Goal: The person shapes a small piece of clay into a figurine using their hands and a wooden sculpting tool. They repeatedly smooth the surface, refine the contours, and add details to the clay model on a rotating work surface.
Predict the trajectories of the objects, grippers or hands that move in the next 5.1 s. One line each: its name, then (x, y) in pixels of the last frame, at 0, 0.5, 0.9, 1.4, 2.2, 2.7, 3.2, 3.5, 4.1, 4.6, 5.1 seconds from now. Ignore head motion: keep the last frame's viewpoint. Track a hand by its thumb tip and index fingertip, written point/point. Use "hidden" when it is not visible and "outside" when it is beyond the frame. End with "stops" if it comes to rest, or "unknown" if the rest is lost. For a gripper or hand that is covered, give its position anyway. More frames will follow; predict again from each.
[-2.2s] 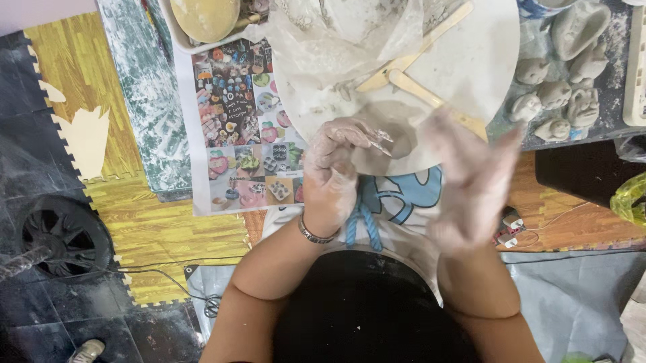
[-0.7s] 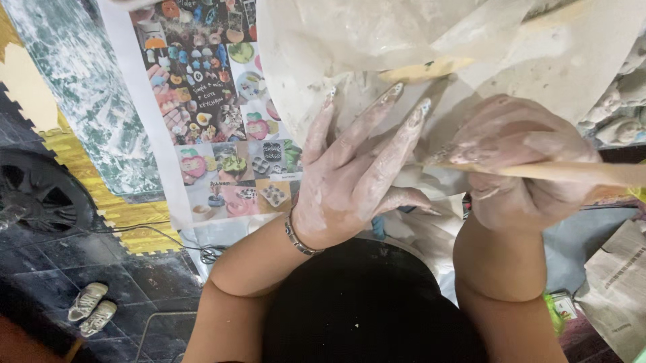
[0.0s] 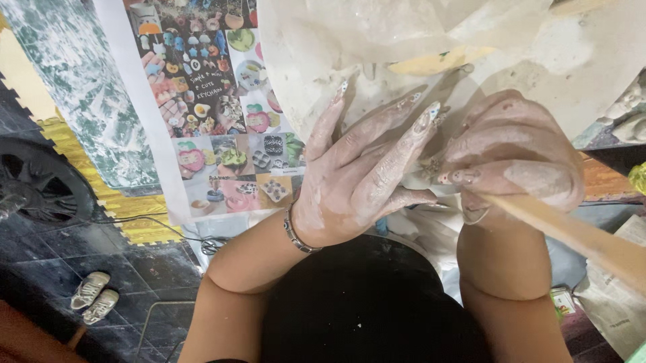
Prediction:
long wooden sculpting tool: (555, 226) (548, 222) (551, 210) (547, 219) (538, 220) (537, 69) (554, 65) stops
left hand: (430, 201)/(425, 119) (426, 199)/(423, 125) (423, 197)/(421, 123) (429, 197)/(425, 123) (429, 195)/(419, 120) (431, 225)/(411, 117) (365, 311)/(397, 241) (385, 296)/(394, 228) (398, 280)/(394, 226) (397, 285)/(394, 227) (398, 282)/(390, 229)
right hand: (449, 211)/(452, 174) (444, 196)/(453, 163) (447, 198)/(441, 171) (432, 206)/(441, 168) (445, 199)/(450, 160) (500, 111)/(567, 64) (418, 334)/(415, 259) (397, 342)/(386, 262) (398, 340)/(388, 257) (404, 348)/(388, 251) (422, 337)/(397, 253)

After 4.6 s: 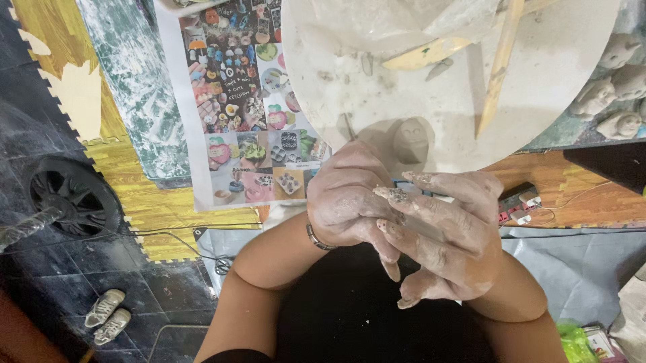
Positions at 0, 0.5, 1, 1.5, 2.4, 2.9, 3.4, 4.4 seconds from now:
left hand: (393, 261)/(390, 211) (394, 258)/(386, 214) (412, 271)/(402, 224) (391, 224)/(370, 180) (416, 206)/(411, 147) (412, 190)/(407, 140) (405, 179)/(400, 138) (411, 191)/(404, 143)
right hand: (399, 313)/(384, 227) (414, 296)/(391, 226) (415, 284)/(409, 267) outside unknown

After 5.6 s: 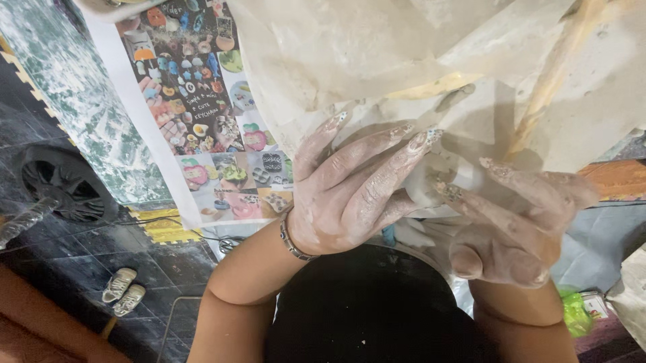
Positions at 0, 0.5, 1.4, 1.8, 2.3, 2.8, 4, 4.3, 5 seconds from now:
right hand: (453, 264)/(464, 194) (444, 273)/(450, 185) (442, 270)/(455, 190) (442, 271)/(454, 187) (440, 268)/(451, 186) (447, 261)/(454, 182) (438, 282)/(554, 322) (431, 278)/(548, 310) (445, 288)/(596, 340)

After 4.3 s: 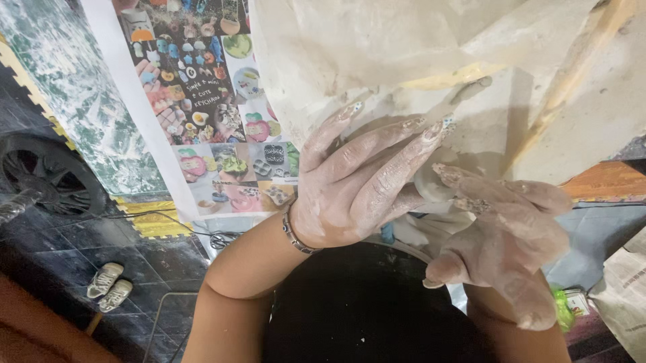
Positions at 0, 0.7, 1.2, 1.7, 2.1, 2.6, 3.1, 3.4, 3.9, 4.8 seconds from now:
long wooden sculpting tool: (560, 89) (560, 89) (560, 89) (560, 89) (560, 89) outside outside outside outside outside
left hand: (439, 196)/(433, 135) (436, 198)/(434, 133) (441, 198)/(437, 137) (444, 213)/(429, 143) (456, 230)/(438, 162) (446, 218)/(430, 152) (451, 221)/(430, 151) (450, 219)/(433, 140) (449, 221)/(435, 143) (451, 222)/(437, 151)
right hand: (441, 279)/(569, 315) (456, 290)/(621, 346) (466, 291)/(616, 315) (530, 269)/outside (539, 146)/outside outside (575, 197)/(582, 171) (533, 188)/(518, 176) (530, 199)/(514, 182) (531, 187)/(538, 172)

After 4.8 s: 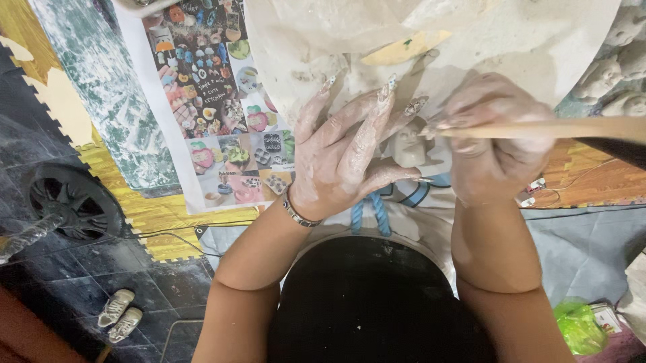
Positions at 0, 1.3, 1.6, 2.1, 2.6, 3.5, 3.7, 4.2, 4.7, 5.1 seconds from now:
long wooden sculpting tool: (545, 129) (538, 111) (539, 116) (540, 101) (561, 15) outside stops
small elongated clay scrap: (426, 61) (426, 61) (426, 61) (426, 61) (426, 61) (416, 78) (418, 101) (425, 104) (435, 114) (453, 118)
left hand: (414, 175)/(385, 99) (414, 174)/(387, 93) (414, 172)/(387, 93) (414, 175)/(381, 93) (416, 193)/(377, 117) (374, 136)/(367, 109) (397, 132)/(395, 98) (395, 130)/(393, 107) (412, 141)/(404, 122) (407, 141)/(404, 130)
right hand: (460, 125)/(468, 117) (466, 119)/(484, 103) (458, 123)/(475, 108) (486, 104)/(500, 90) (512, 73)/(537, 59) (440, 96)/(466, 82) (440, 110)/(468, 103) (436, 120)/(472, 106) (434, 144)/(463, 109) (467, 109)/(486, 104)

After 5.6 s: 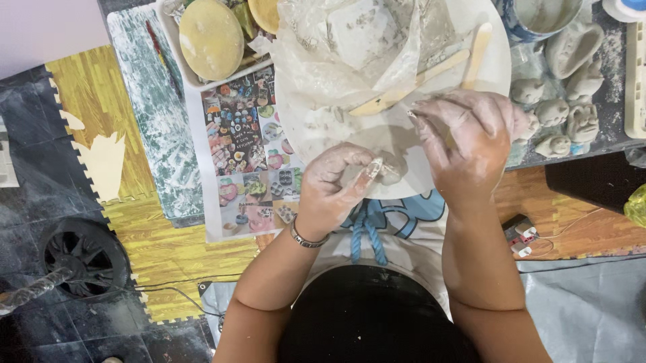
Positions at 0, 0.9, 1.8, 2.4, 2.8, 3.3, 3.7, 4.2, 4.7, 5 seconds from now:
left hand: (371, 170)/(373, 165) (364, 198)/(401, 178) (375, 293)/(410, 237) (369, 279)/(416, 228) (336, 228)/(396, 170) (316, 200)/(381, 139) (396, 234)/(413, 202) (427, 261)/(434, 227) (429, 259)/(431, 234) (424, 254)/(434, 243)
right hand: (414, 120)/(426, 112) (396, 186)/(413, 163) (410, 247)/(411, 231) (437, 227)/(440, 217) (395, 245)/(414, 232) (377, 262)/(390, 231) (456, 244)/(426, 233) (438, 243)/(424, 223) (437, 246)/(420, 213) (434, 245)/(416, 213)

